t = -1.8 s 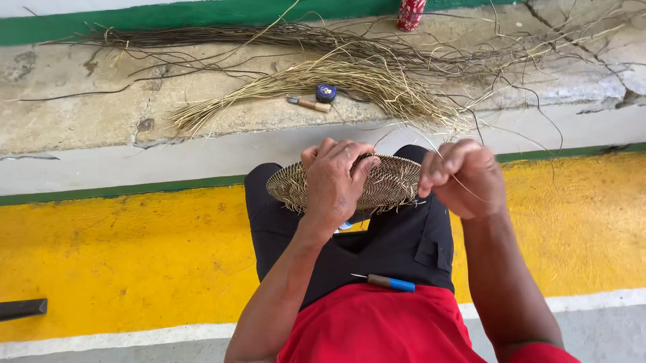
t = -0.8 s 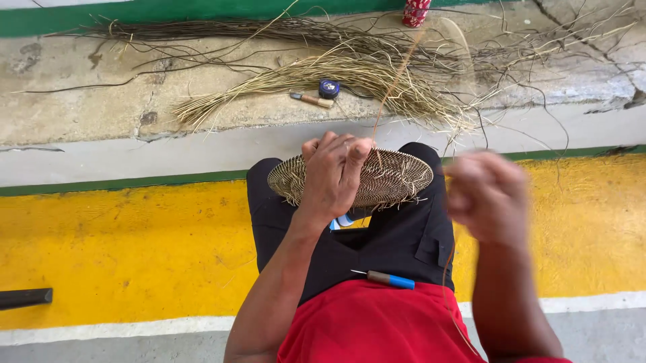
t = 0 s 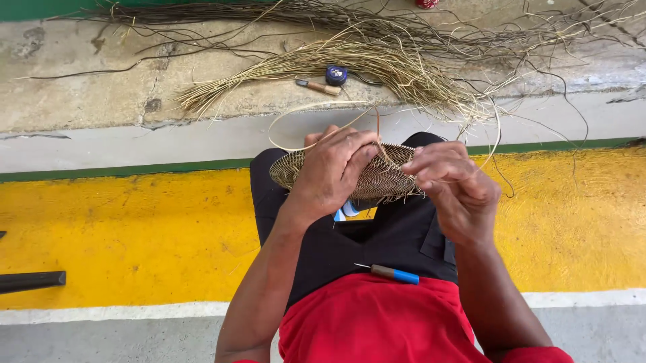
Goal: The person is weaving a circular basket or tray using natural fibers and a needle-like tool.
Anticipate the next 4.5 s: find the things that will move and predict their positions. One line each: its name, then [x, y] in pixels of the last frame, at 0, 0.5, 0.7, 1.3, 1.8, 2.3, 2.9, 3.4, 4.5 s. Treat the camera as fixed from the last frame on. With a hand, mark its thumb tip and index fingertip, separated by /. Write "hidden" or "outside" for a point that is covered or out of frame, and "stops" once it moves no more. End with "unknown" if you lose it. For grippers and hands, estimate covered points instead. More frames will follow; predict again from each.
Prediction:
round woven basket tray: [351, 171] [351, 170] [353, 171] [361, 173] [357, 175] [367, 168] [366, 172] [370, 170] [360, 167]
long pale fiber strand: [343, 103] [331, 99] [328, 129] [400, 67] [397, 86] [377, 88] [344, 118] [363, 127] [410, 110]
left hand: [375, 149]/[378, 141] [364, 149]/[377, 125] [365, 152]/[378, 129] [368, 162]/[382, 142] [371, 158]/[382, 148] [368, 155]/[383, 145] [367, 157]/[377, 147] [346, 153]/[340, 126] [376, 160]/[363, 112]
right hand: [418, 183]/[421, 183] [405, 155]/[418, 152] [384, 152]/[386, 145] [423, 10]/[413, 31] [443, 8]/[431, 32] [390, 26]/[391, 59] [333, 72]/[338, 75] [394, 104]/[385, 122] [427, 154]/[424, 146]

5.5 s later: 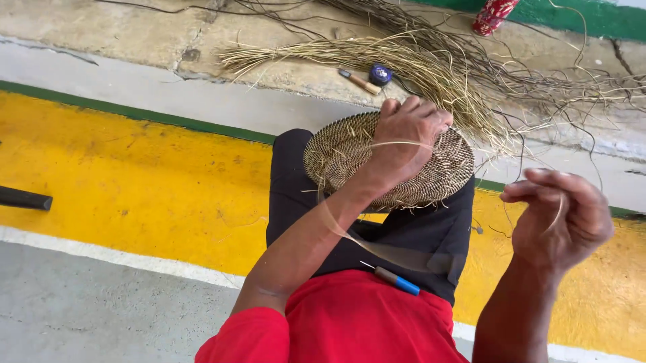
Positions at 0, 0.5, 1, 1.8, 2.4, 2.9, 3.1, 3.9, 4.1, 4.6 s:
round woven basket tray: [389, 161] [415, 171] [415, 167] [422, 173] [412, 178] [403, 180] [401, 179] [404, 183] [403, 183] [409, 186]
long pale fiber strand: [348, 234] [401, 260] [492, 242] [482, 117] [490, 103] [524, 134] [495, 97] [447, 251] [483, 264] [446, 271]
left hand: [437, 128]/[448, 121] [482, 162]/[472, 151] [459, 132]/[455, 141] [448, 138]/[444, 140] [431, 164]/[454, 155] [427, 168]/[455, 154] [422, 169]/[453, 157] [424, 176]/[463, 164] [423, 178]/[464, 162] [427, 183]/[466, 165]
right hand: [549, 185]/[545, 177] [463, 171]/[452, 170] [565, 223]/[548, 221] [552, 255]/[558, 258] [448, 180]/[464, 176] [440, 179]/[454, 173] [442, 176]/[457, 174] [466, 163]/[461, 161] [448, 180]/[434, 173] [448, 114]/[437, 133]

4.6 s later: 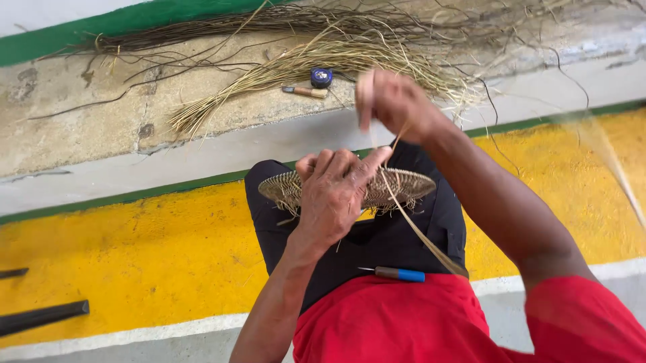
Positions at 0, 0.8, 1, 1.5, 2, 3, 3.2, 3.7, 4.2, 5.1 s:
long pale fiber strand: [429, 244] [441, 199] [507, 234] [384, 188] [349, 120] [391, 322] [381, 259] [430, 94] [327, 100] [406, 52]
left hand: [365, 176]/[387, 147] [367, 179]/[386, 162] [368, 172]/[396, 152] [360, 175]/[383, 159] [371, 173]/[385, 164] [365, 134]/[371, 124] [357, 116]/[364, 117] [344, 118]/[364, 114] [362, 129]/[361, 122] [363, 147]/[374, 122]
right hand: [364, 95]/[364, 116] [368, 54]/[373, 90] [389, 135]/[389, 158] [376, 111]/[370, 151] [325, 51]/[346, 73] [380, 153]/[375, 145] [410, 162]/[392, 160] [433, 152]/[425, 159] [436, 173]/[435, 168] [376, 148]/[385, 142]

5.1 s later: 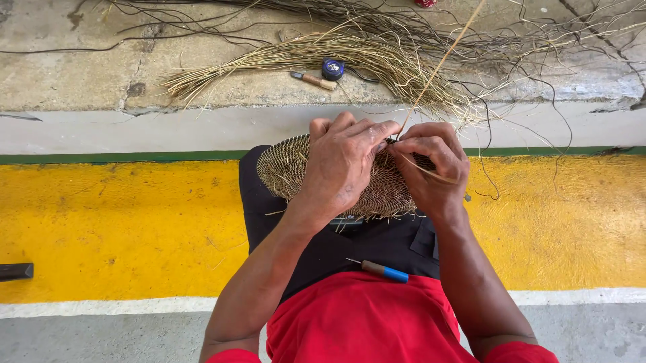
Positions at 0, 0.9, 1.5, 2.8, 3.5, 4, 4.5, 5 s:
round woven basket tray: [346, 176] [353, 177] [362, 190] [363, 183] [356, 180] [356, 178] [361, 183] [355, 181]
long pale fiber strand: [442, 63] [505, 251] [417, 308] [369, 64] [444, 250] [397, 276] [379, 52] [363, 81]
left hand: [380, 146]/[398, 123] [385, 175]/[416, 157] [387, 178]/[412, 160] [384, 157]/[398, 148] [373, 136]/[370, 123] [378, 129]/[375, 124] [357, 131]/[378, 129] [375, 133]/[378, 131]
right hand: [391, 150]/[402, 145] [400, 165]/[396, 161] [394, 126]/[401, 149] [376, 101]/[392, 120] [502, 79]/[473, 70] [409, 184]/[392, 183] [420, 172]/[408, 177] [434, 175]/[439, 170]

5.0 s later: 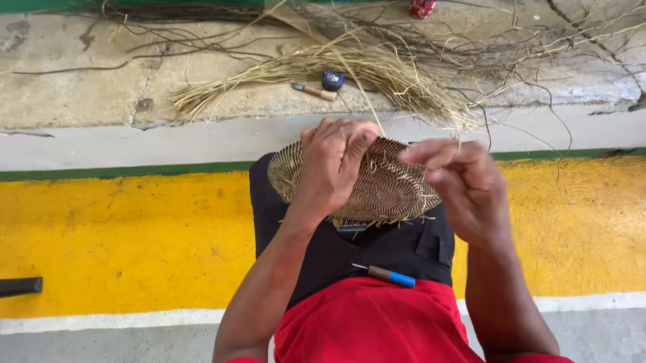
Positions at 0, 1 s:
long pale fiber strand: [358, 86] [427, 62]
left hand: [372, 134]/[376, 133] [373, 161]/[389, 137]
right hand: [429, 171]/[433, 166] [387, 159]/[398, 152]

